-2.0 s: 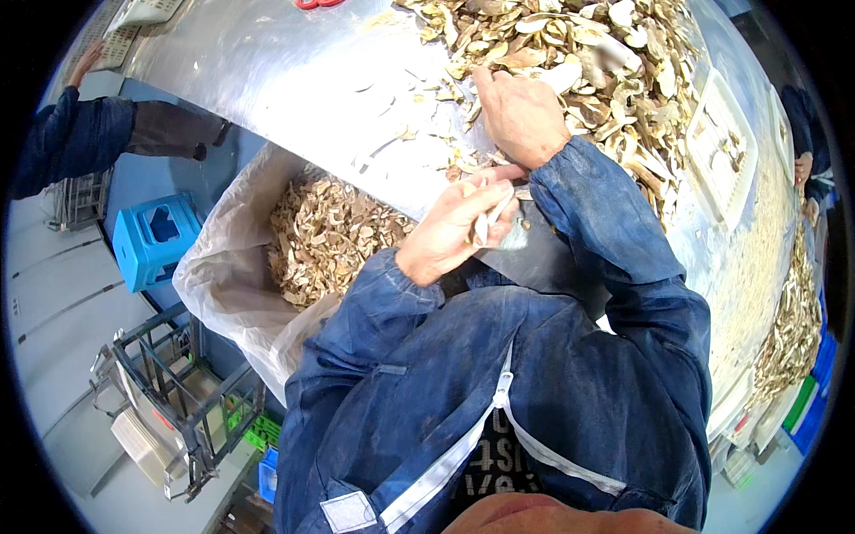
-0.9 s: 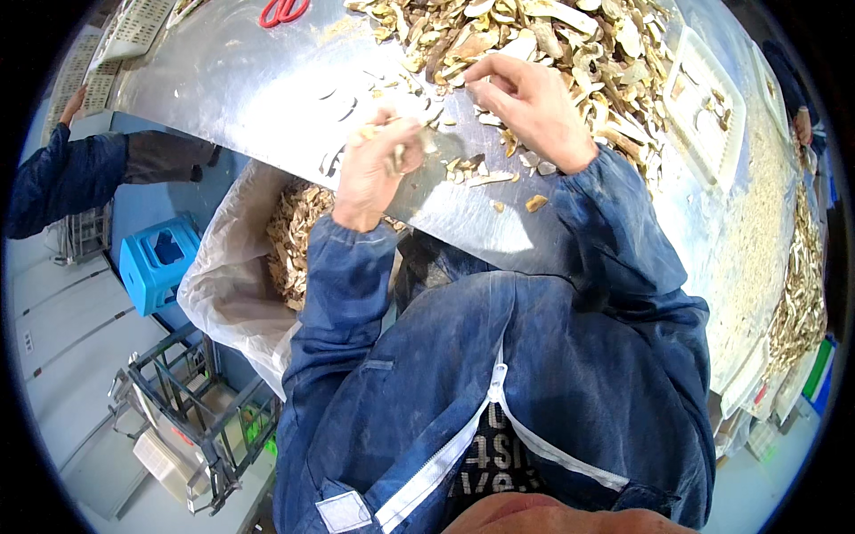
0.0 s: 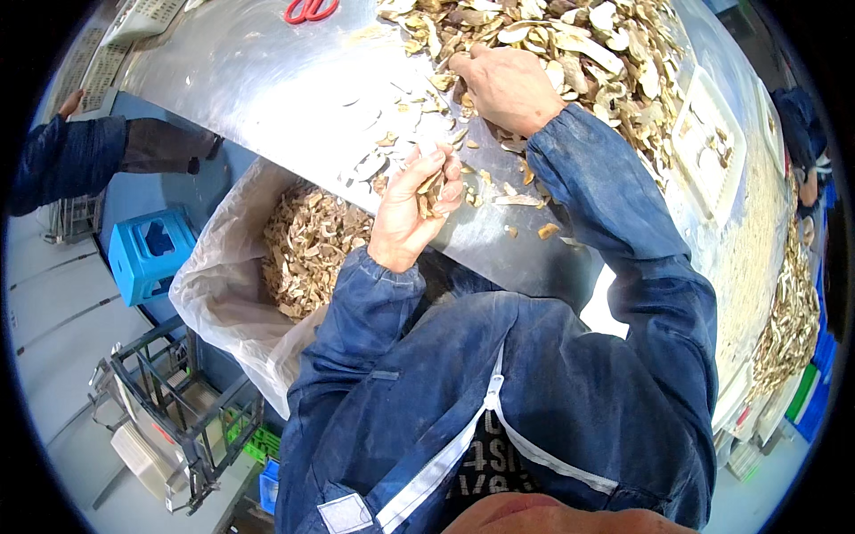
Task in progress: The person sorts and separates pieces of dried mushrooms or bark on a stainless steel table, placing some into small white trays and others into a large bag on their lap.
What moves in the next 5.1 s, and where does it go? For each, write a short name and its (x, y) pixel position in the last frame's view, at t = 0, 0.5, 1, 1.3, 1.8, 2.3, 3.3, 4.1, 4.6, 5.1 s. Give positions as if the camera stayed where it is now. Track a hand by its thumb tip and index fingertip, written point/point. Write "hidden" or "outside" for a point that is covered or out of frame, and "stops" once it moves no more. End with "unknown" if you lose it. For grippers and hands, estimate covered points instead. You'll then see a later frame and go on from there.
handful of dried mushroom slices: (429, 191) (421, 180) (419, 182) (435, 159) (410, 178) (457, 163) (407, 162) (386, 185) (512, 113) hidden
left hand: (432, 157)/(444, 149) (419, 143)/(428, 138) (408, 143)/(427, 138) (430, 121)/(440, 115) (393, 140)/(417, 138) (428, 126)/(468, 125) (362, 130)/(418, 121) (366, 152)/(384, 139) (511, 73)/(529, 72) (675, 64)/(666, 60)
right hand: (468, 77)/(461, 65) (475, 85)/(459, 75) (457, 71)/(456, 64) (456, 114)/(457, 101) (486, 93)/(480, 84) (481, 86)/(472, 90) (485, 133)/(479, 116) (477, 224)/(470, 206) (630, 169)/(635, 154) (744, 178)/(741, 163)

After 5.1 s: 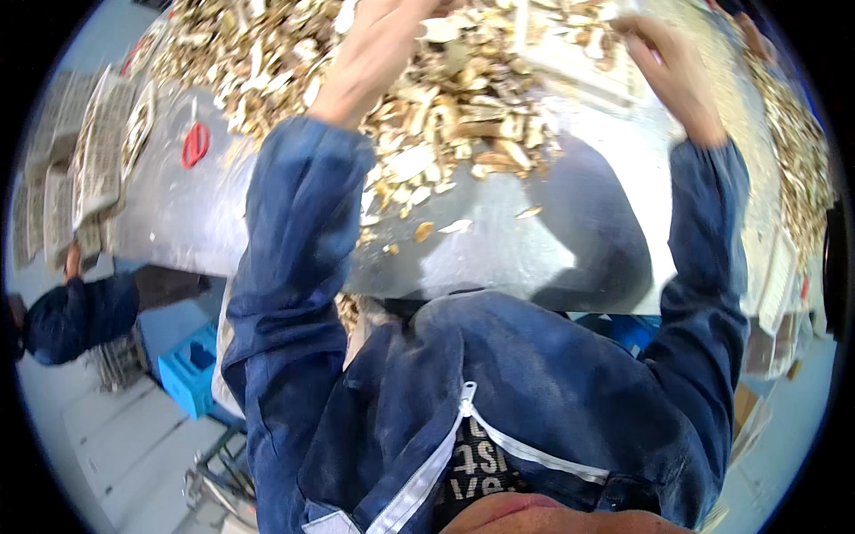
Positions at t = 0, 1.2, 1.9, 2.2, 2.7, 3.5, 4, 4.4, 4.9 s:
broad white mushroom slice: hidden (393, 167) (393, 167) (393, 167) (393, 167) (380, 186) (378, 202) (376, 205) (391, 234)
small orange mushroom piece: (423, 231) (423, 231) (423, 231) (354, 206) hidden hidden hidden hidden hidden
left hand: outside (367, 254)/(354, 230) (309, 224)/(305, 210) (369, 210)/(358, 202) (324, 240)/(320, 227) (364, 235)/(362, 223) (312, 220)/(324, 214) (376, 207)/(373, 201) (382, 226)/(389, 235)
right hand: (630, 37)/(619, 23) (414, 211)/(374, 181) (422, 192)/(402, 180) (437, 195)/(424, 189) (457, 199)/(448, 190) (436, 195)/(416, 172) (410, 176)/(379, 169) (409, 198)/(411, 190) (397, 236)/(403, 243)

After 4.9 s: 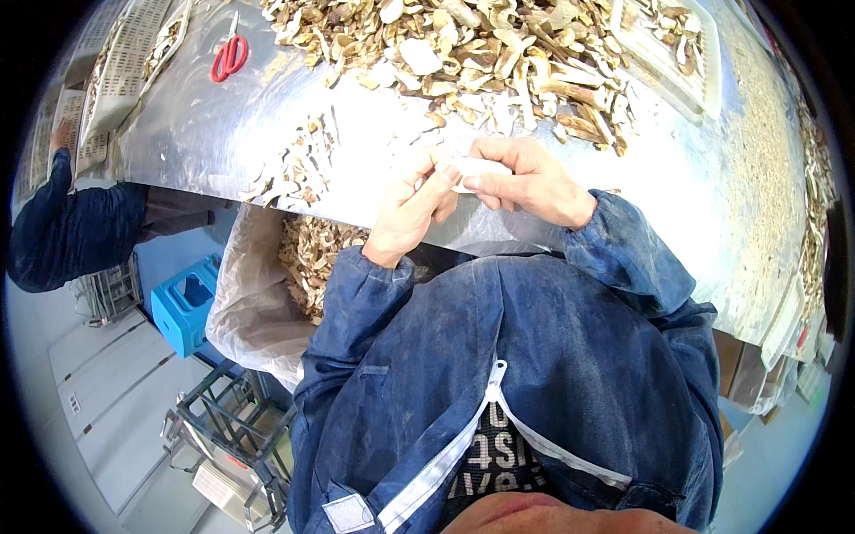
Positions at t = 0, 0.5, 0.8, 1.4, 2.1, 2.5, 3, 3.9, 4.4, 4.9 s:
broad white mushroom slice: (478, 172) (541, 141) hidden hidden hidden hidden hidden hidden hidden hidden
long pale mushroom slice: hidden hidden hidden hidden hidden hidden hidden (532, 109) (496, 138) (498, 160)
left hand: (450, 167)/(453, 178) (420, 128)/(417, 113) (406, 128)/(408, 128) (419, 113)/(418, 113) (434, 132)/(440, 127) (446, 131)/(442, 135) (461, 169)/(453, 160) (484, 112)/(475, 105) (488, 133)/(477, 124) (495, 185)/(490, 189)
right hand: (469, 180)/(471, 189) (532, 127)/(518, 137) (510, 134)/(502, 118) (523, 110)/(512, 98) (536, 156)/(530, 147) (522, 136)/(514, 120) (561, 124)/(559, 118) (554, 118)/(553, 112) (529, 114)/(517, 114) (504, 159)/(500, 160)

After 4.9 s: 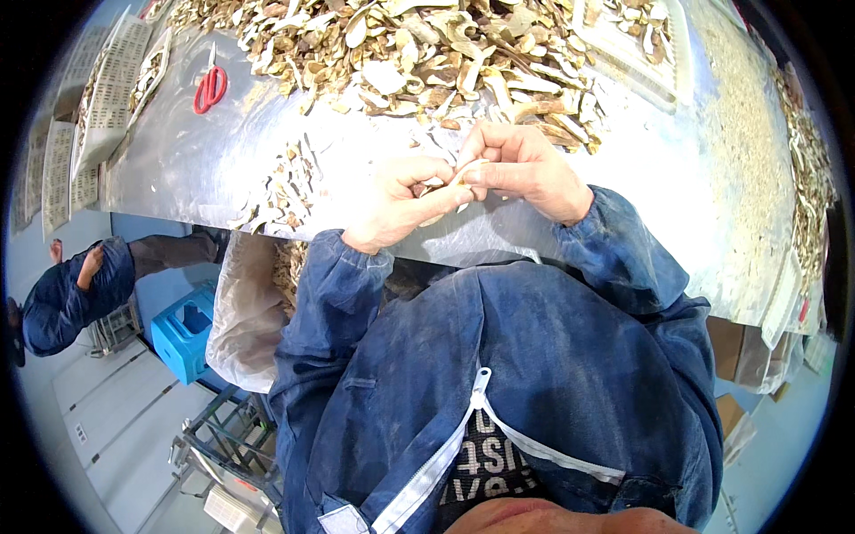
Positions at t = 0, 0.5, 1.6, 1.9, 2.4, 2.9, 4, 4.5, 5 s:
handful of dried mushroom slices: hidden (392, 179) (429, 188) (423, 174) (428, 172) (435, 168) (436, 144) (401, 165) outside
left hand: (467, 197)/(463, 200) (384, 139)/(408, 144) (405, 145)/(442, 143) (383, 130)/(443, 126) (388, 131)/(437, 125) (395, 128)/(441, 123) (464, 136)/(464, 140) (396, 136)/(409, 128) outside
right hand: (471, 171)/(468, 172) (468, 88)/(465, 61) (477, 93)/(472, 72) (487, 57)/(492, 50) (454, 171)/(456, 154) (452, 157)/(456, 147) (465, 119)/(462, 120) (492, 132)/(485, 131) (721, 7)/(698, 7)

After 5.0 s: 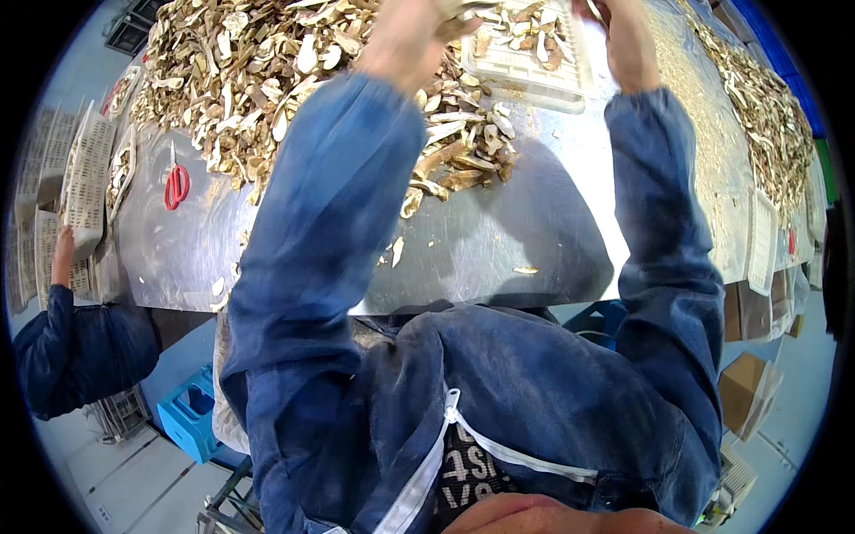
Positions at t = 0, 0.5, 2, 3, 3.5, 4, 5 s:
brown dried mushroom pieces: hidden hidden hidden (360, 170) (358, 174) (355, 179) (399, 195)
left hand: outside (261, 183)/(271, 168) (319, 216)/(310, 209) (305, 197)/(297, 197) (294, 223)/(287, 218) (249, 219)/(257, 196) (271, 187)/(272, 185)
right hand: outside (441, 186)/(423, 180) (364, 198)/(362, 186) (375, 169)/(381, 161) (340, 202)/(356, 185) (353, 174)/(354, 189) (366, 172)/(358, 185)

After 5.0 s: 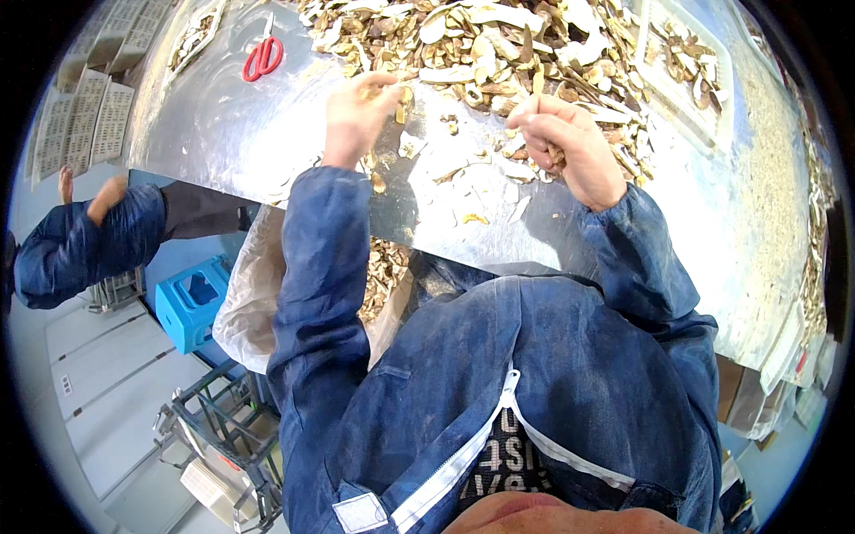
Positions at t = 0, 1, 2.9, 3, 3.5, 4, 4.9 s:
handful of dried mushroom slices: hidden (313, 117) (501, 89) (580, 38) hidden hidden hidden
brown dried mushroom pieces: (554, 155) (555, 167) (631, 116) (699, 86) hidden hidden hidden
left hand: (392, 87)/(390, 86) (313, 89)/(329, 82) (505, 65)/(512, 76) (591, 27)/(580, 41) (473, 100)/(485, 80) (412, 202)/(396, 177) (439, 210)/(438, 193)
right hand: (531, 116)/(512, 125) (521, 138)/(512, 149) (626, 75)/(600, 62) (707, 59)/(681, 41) (651, 190)/(629, 170) (559, 165)/(536, 136) (488, 159)/(497, 143)

